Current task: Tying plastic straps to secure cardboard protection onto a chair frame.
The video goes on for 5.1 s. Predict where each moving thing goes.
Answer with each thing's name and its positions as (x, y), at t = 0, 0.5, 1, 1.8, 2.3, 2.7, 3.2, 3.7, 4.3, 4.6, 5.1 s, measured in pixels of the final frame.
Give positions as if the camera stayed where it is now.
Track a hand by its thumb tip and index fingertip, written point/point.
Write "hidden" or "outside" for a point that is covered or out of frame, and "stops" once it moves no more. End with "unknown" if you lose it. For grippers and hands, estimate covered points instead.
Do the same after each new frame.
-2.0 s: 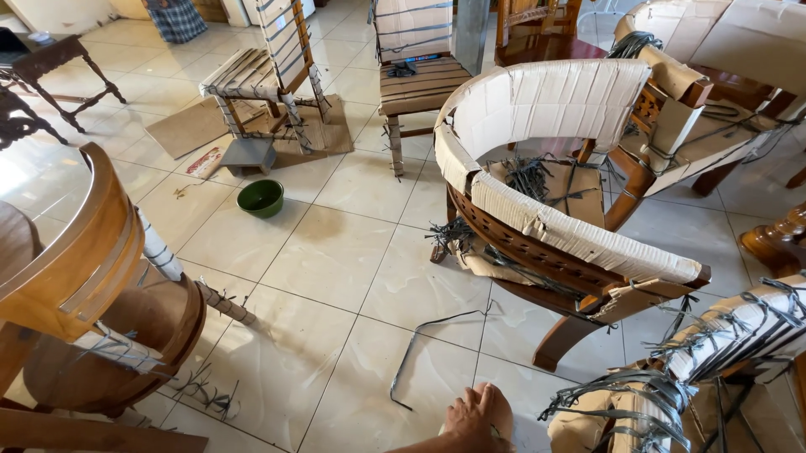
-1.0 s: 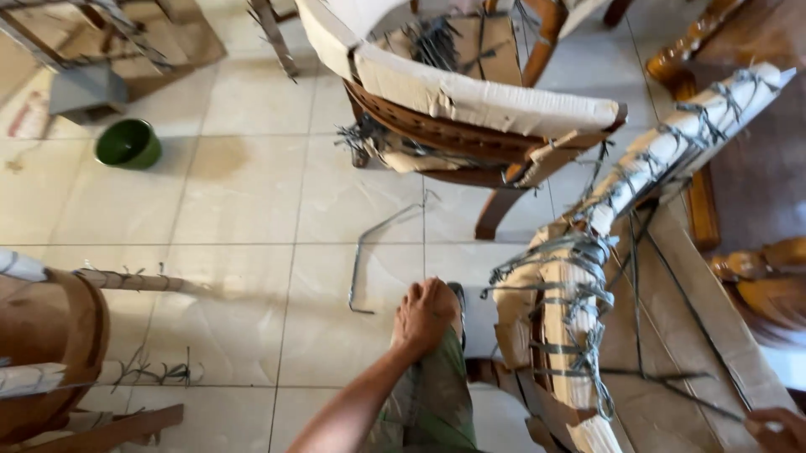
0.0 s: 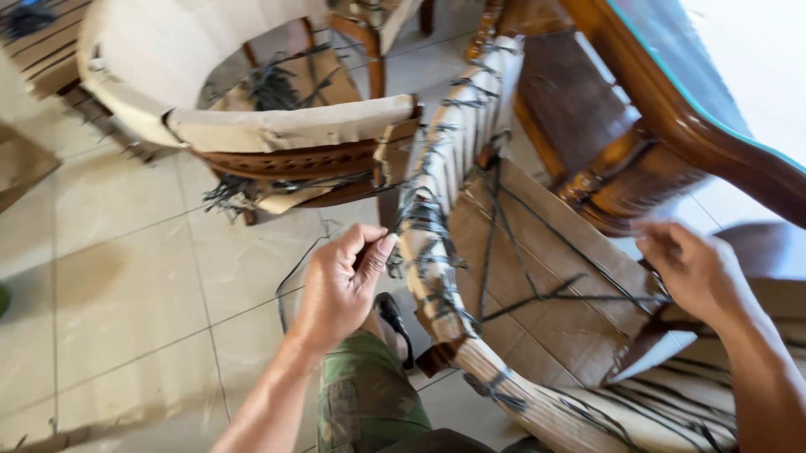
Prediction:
dark plastic strap: hidden (793, 345) outside (525, 311) outside outside outside (733, 400) (678, 324) outside outside
left hand: (395, 247)/(395, 249) (685, 316)/(682, 303) (507, 345)/(502, 338) (426, 219)/(428, 224) outside outside (679, 327)/(661, 329) (661, 349)/(649, 364) (697, 272)/(674, 283) outside outside
right hand: (640, 248)/(640, 233) outside outside outside outside outside outside (688, 415)/(675, 410) (733, 430)/(717, 433) outside outside

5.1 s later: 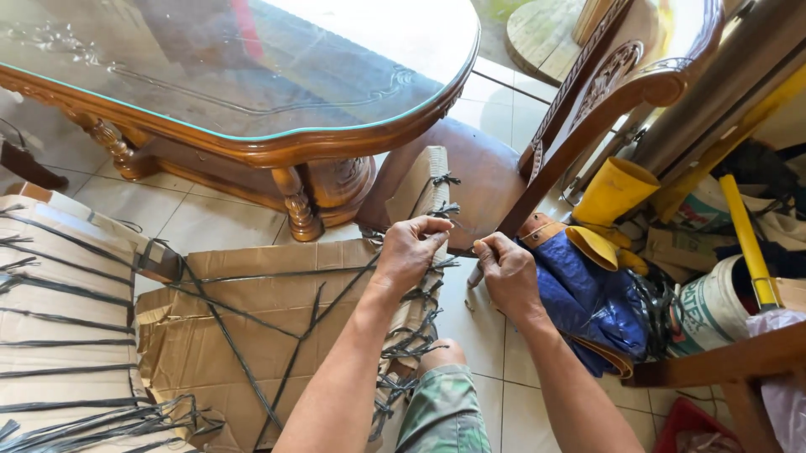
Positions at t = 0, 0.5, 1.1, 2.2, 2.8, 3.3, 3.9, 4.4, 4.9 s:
dark plastic strap: (461, 252) (457, 226) (463, 252) (432, 256) (446, 254) (446, 250) (460, 245) (458, 244) (452, 248)
left hand: (449, 235)/(451, 227) (450, 220)/(453, 210) (460, 235)/(471, 231) (435, 221)/(428, 231) (449, 247)/(440, 244) (429, 242)/(425, 245) (450, 226)/(448, 240) (458, 242)/(458, 237) (452, 229)/(447, 229)
right hand: (478, 244)/(478, 251) (468, 239)/(472, 242) (472, 235)/(473, 238) (440, 250)/(432, 240) (448, 233)/(445, 243) (465, 243)/(466, 250) (488, 231)/(486, 243) (470, 221)/(463, 228) (459, 237)/(455, 238)

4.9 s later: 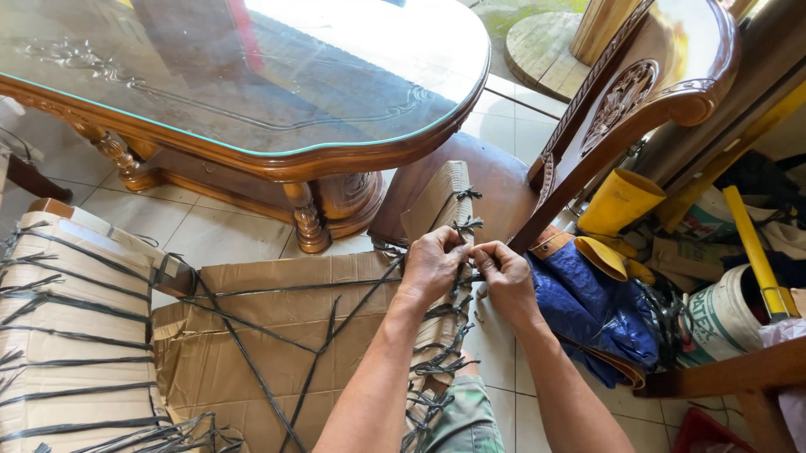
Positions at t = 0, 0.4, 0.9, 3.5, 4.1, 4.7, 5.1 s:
left hand: (469, 245)/(463, 245) (460, 247)/(448, 228) (458, 253)/(452, 229) (191, 358)/(191, 349) (140, 417)/(142, 406) (132, 399)/(120, 384) (123, 392)/(115, 378)
right hand: (476, 253)/(471, 253) (471, 250)/(476, 250) (472, 256)/(469, 251) (494, 362)/(489, 354) (466, 360)/(470, 365) unknown

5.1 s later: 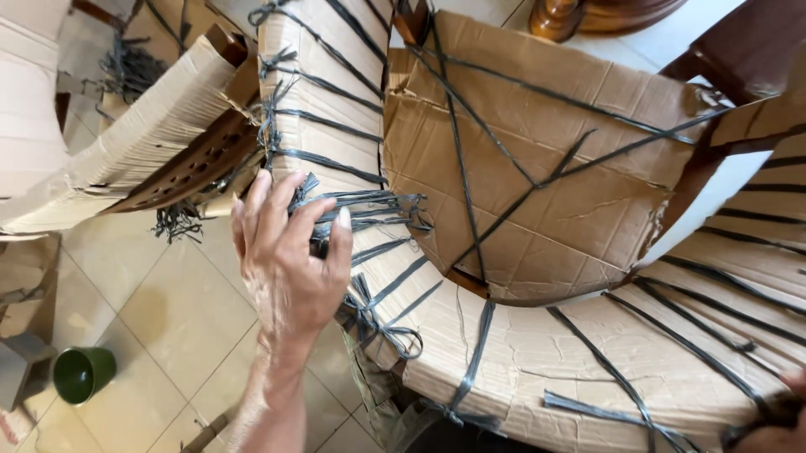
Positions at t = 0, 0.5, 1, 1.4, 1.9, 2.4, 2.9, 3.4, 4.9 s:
dark plastic strap: hidden (401, 218) (400, 220) (423, 167) (453, 137) (534, 173) (698, 87) (659, 56) (632, 97)
left hand: (332, 223)/(325, 199) (373, 195)/(375, 188) (362, 188)/(366, 190) (387, 160)/(386, 159) (408, 138)/(405, 146) (498, 179)/(489, 182) (411, 129)/(403, 149) outside/(161, 57) (647, 31)/(658, 36)

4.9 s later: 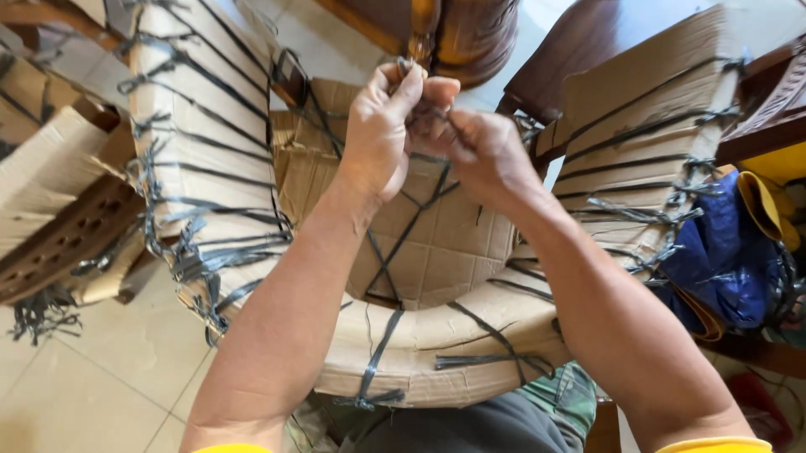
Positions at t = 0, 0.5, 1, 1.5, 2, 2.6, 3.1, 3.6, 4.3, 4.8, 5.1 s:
dark plastic strap: (422, 116) (447, 138) (483, 100) (462, 227) hidden hidden (490, 302) (597, 410) (654, 364) (654, 345) (619, 323)
left hand: (410, 74)/(420, 76) (464, 106)/(456, 116) (472, 106)/(471, 112) (457, 226)/(455, 221) (443, 274)/(424, 276) (465, 292)/(465, 291) (465, 278)/(435, 274) (588, 316)/(578, 337) (639, 404)/(626, 390) (623, 380)/(608, 370) (626, 357)/(612, 354)
right hand: (434, 136)/(441, 148) (446, 126)/(454, 139) (511, 83)/(502, 97) outside (503, 321)/(501, 303) (474, 318)/(465, 323) (572, 407)/(570, 407) (607, 447)/(601, 438) (678, 376)/(658, 374) (694, 369)/(678, 300) (630, 335)/(620, 309)

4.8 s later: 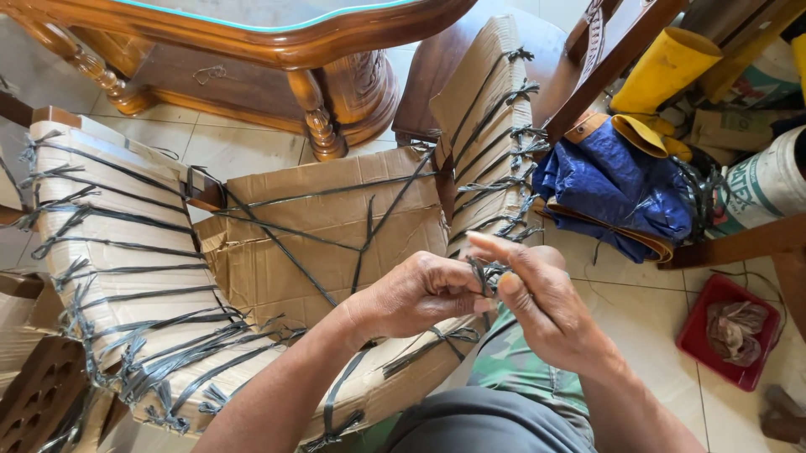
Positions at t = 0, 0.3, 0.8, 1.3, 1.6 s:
dark plastic strap: (489, 274) (478, 269) (471, 273) (475, 288) (470, 292)
left hand: (486, 311)/(479, 309) (484, 293)/(481, 295) (468, 257)/(459, 275) (488, 312)/(460, 300) (470, 306)/(453, 314)
right hand: (502, 278)/(483, 235) (491, 276)/(481, 259) (467, 297)/(470, 279) (480, 290)/(467, 292) (479, 285)/(468, 292)

